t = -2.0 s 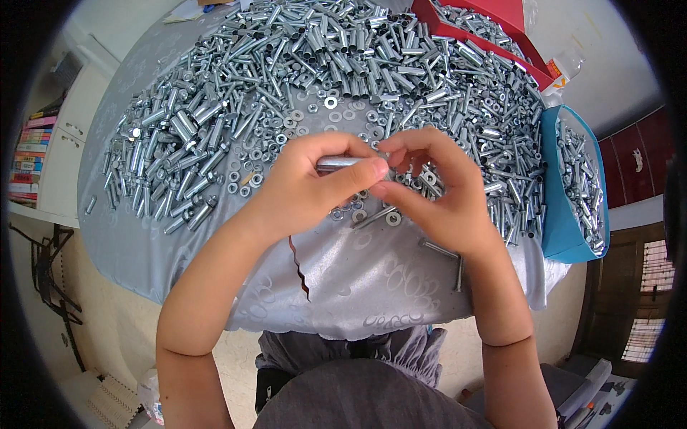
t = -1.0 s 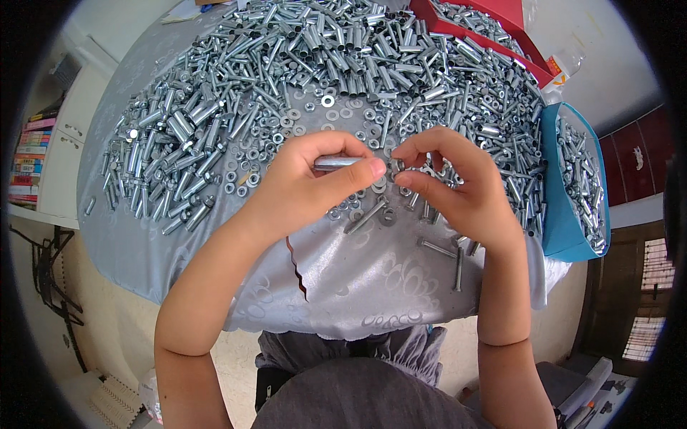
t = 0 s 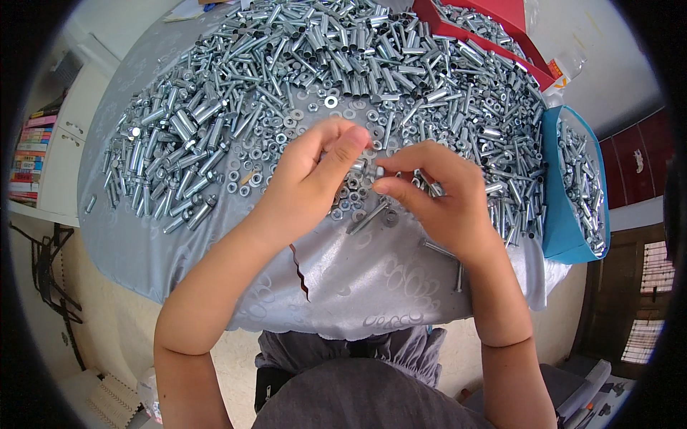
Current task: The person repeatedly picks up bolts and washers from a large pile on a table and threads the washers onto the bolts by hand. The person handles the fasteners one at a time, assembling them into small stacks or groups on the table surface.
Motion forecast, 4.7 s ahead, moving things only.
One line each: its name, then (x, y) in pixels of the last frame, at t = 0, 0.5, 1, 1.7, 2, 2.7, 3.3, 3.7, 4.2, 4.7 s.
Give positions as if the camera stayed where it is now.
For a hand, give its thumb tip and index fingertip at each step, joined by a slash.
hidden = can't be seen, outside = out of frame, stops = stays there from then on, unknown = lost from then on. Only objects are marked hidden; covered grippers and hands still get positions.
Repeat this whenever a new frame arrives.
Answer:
steel bolt with sleeve and washer: (346, 162) (354, 172) (354, 173) (347, 169) (350, 178) (354, 185) (349, 181) (354, 189) (350, 175) (348, 174)
steel hex nut: (380, 172) (374, 183) (374, 182) (370, 178) (372, 188) (376, 193) (371, 188) (370, 185) stops
left hand: (361, 132)/(362, 155) (362, 140)/(360, 153) (339, 127)/(341, 160) (335, 124)/(337, 155) (343, 130)/(339, 157) (347, 146)/(345, 158) (339, 135)/(343, 165) (350, 139)/(349, 173) (342, 125)/(340, 164) (340, 123)/(338, 160)
right hand: (382, 187)/(391, 167) (380, 183)/(381, 197) (377, 174)/(374, 204) (371, 182)/(373, 172) (376, 172)/(366, 200) (381, 164)/(379, 229) (358, 212)/(373, 214) (373, 184)/(379, 192) (372, 195)/(385, 194) (371, 195)/(384, 197)

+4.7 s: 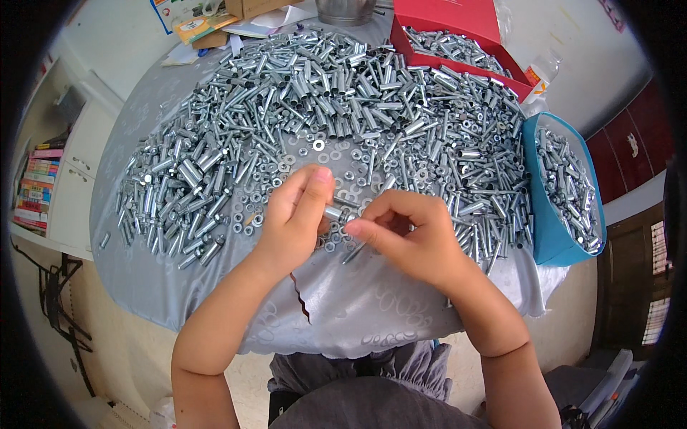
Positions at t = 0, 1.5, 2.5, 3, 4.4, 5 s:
steel bolt with sleeve and washer: (333, 212) (341, 221) (345, 229) (139, 149) hidden hidden
steel hex nut: (350, 219) hidden (360, 231) (137, 131) hidden hidden
left hand: (321, 169)/(324, 201) (336, 182)/(337, 208) (341, 211)/(339, 211) (129, 152)/(147, 139) (323, 200)/(323, 193) (332, 195)/(328, 182)
right hand: (353, 229)/(367, 228) (346, 242)/(362, 234) (343, 246)/(356, 247) (401, 166)/(385, 204) (402, 195)/(396, 184) (381, 198)/(381, 186)

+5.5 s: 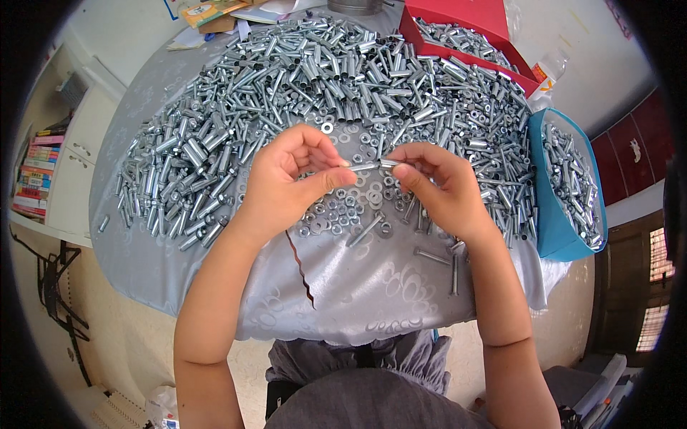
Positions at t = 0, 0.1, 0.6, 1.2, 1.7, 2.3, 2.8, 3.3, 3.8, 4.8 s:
long steel bolt: (362, 166) (362, 167) (358, 163) (359, 166) (352, 188) (366, 187) (350, 191) (342, 188) (344, 189) (348, 192)
steel anchor sleeve: (392, 164) (391, 166) (394, 166) (392, 169) (369, 188) (355, 191) (344, 193) (338, 189) (319, 190) (321, 193)
steel anchor sleeve: (479, 143) (479, 143) (479, 143) (479, 143) (479, 143) (479, 143) (476, 142) (474, 141) (409, 206) (348, 247)
left hand: (348, 179)/(332, 156) (347, 179)/(332, 157) (341, 175)/(334, 153) (345, 178)/(330, 136) (367, 206)/(358, 176) (371, 193)/(345, 186) (343, 176)/(321, 201) (336, 168)/(318, 195) (342, 171)/(325, 193) (348, 174)/(327, 193)
right hand: (396, 174)/(393, 160) (397, 173)/(393, 162) (395, 174)/(390, 163) (393, 177)/(387, 164) (382, 191)/(373, 181) (381, 188)/(376, 197) (408, 169)/(413, 166) (469, 139)/(474, 135) (420, 199)/(423, 185) (398, 240)/(392, 229)

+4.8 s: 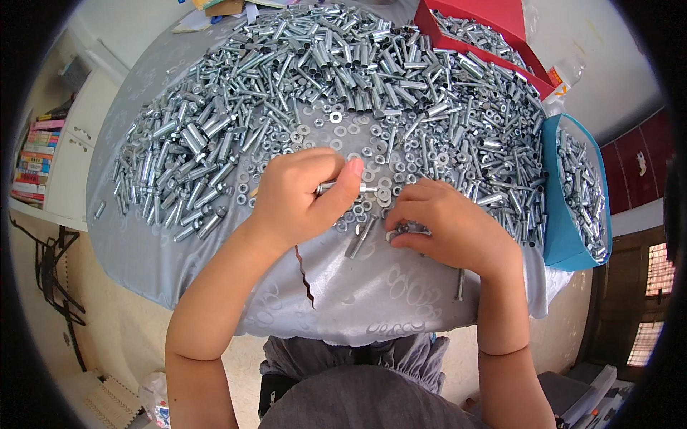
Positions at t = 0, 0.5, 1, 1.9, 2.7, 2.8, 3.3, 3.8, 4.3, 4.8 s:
long steel bolt: (359, 189) (370, 211) (371, 210) (285, 120) (235, 106) (234, 106) (253, 110) (253, 110) (255, 102) (259, 102)
steel anchor sleeve: (327, 188) (370, 211) (371, 210) (282, 122) (233, 109) (232, 109) (251, 112) (253, 110) (254, 103) (258, 103)
flat steel washer: (393, 235) (394, 213) (388, 213) (297, 118) (242, 96) (241, 97) (265, 102) (266, 100) (267, 94) (271, 94)
small spring washer: hidden hidden hidden hidden hidden hidden hidden (315, 171) (315, 158) (316, 142)
left hand: (358, 169)/(334, 187) (371, 176)/(343, 215) (372, 174)/(340, 217) (271, 90)/(265, 155) (234, 85)/(227, 138) (233, 84)/(225, 137) (246, 87)/(234, 142) (253, 84)/(236, 140) (252, 82)/(236, 135) (256, 80)/(239, 135)
right hand: (405, 240)/(400, 229) (401, 209)/(408, 196) (399, 213)/(410, 192) (434, 162)/(438, 151) (384, 168)/(381, 155) (359, 169)/(351, 149) (305, 188)/(305, 153) (313, 187)/(311, 170) (326, 159)/(321, 152) (329, 147)/(312, 133)

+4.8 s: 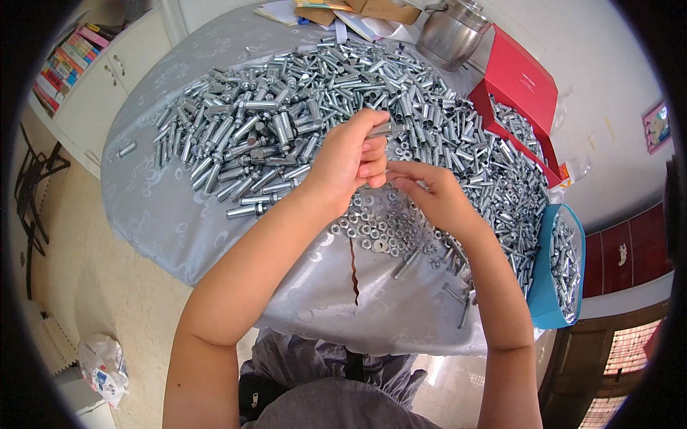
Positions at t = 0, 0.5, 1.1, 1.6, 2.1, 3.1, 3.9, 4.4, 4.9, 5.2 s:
long steel bolt: (379, 130) (425, 199) (429, 223) (428, 226) (429, 222) (421, 210) (429, 222) stops
steel anchor sleeve: (378, 130) (425, 199) (429, 223) (428, 226) (429, 222) (421, 210) (429, 222) stops
flat steel washer: (392, 129) (435, 203) (437, 228) (436, 232) (436, 227) (430, 213) (437, 227) stops
small spring washer: (390, 176) (448, 229) (445, 233) (442, 235) (439, 228) (431, 213) (439, 229) stops
steel hex nut: hidden hidden hidden hidden hidden (444, 243) (445, 232) (444, 228) (439, 231) (438, 232)
left hand: (381, 110)/(351, 148) (432, 183)/(409, 205) (434, 207)/(410, 225) (435, 207)/(412, 230) (437, 203)/(411, 227) (431, 189)/(408, 209) (440, 200)/(411, 226) (441, 208)/(418, 227) (434, 198)/(399, 225) (435, 199)/(397, 227)
right hand: (399, 184)/(388, 167) (451, 233)/(460, 219) (447, 239)/(454, 228) (446, 240)/(450, 227) (442, 231)/(449, 228) (448, 255)/(451, 240) (441, 244)/(454, 226) (447, 236)/(446, 226) (434, 241)/(439, 226) (435, 241)/(443, 229)

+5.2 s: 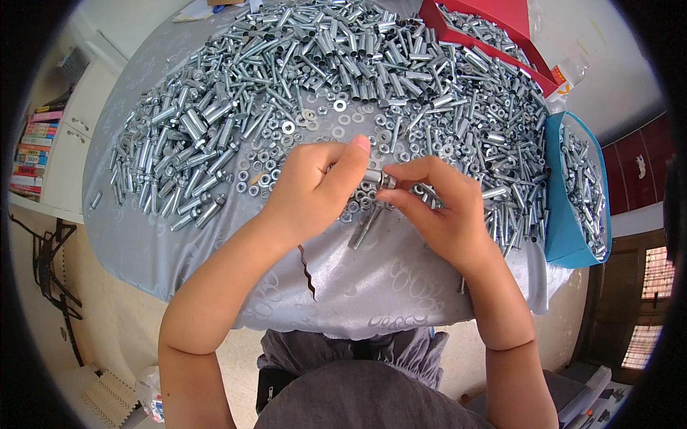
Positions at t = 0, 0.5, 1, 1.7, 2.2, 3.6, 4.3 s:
long steel bolt: (370, 176) (376, 183) (381, 193) (381, 197) (383, 200) (388, 200) hidden
steel anchor sleeve: (370, 176) (376, 183) (381, 193) (381, 197) (383, 200) (388, 200) hidden
flat steel washer: (381, 179) (386, 187) (392, 196) (392, 200) hidden hidden hidden
small spring washer: (384, 180) (390, 189) (395, 197) (395, 201) hidden hidden hidden
steel hex nut: (390, 182) (393, 189) (399, 200) (398, 203) hidden (402, 201) hidden
left hand: (366, 142)/(337, 189) (373, 150)/(343, 189) (381, 163)/(354, 195) (387, 166)/(363, 197) (388, 169)/(373, 195) (390, 182)/(356, 199) (128, 105)/(147, 108)
right hand: (388, 195)/(396, 177) (385, 222)/(397, 190) (385, 215)/(399, 190) (391, 212)/(403, 193) (388, 222)/(395, 197) (391, 214)/(401, 224) (474, 129)/(457, 150)

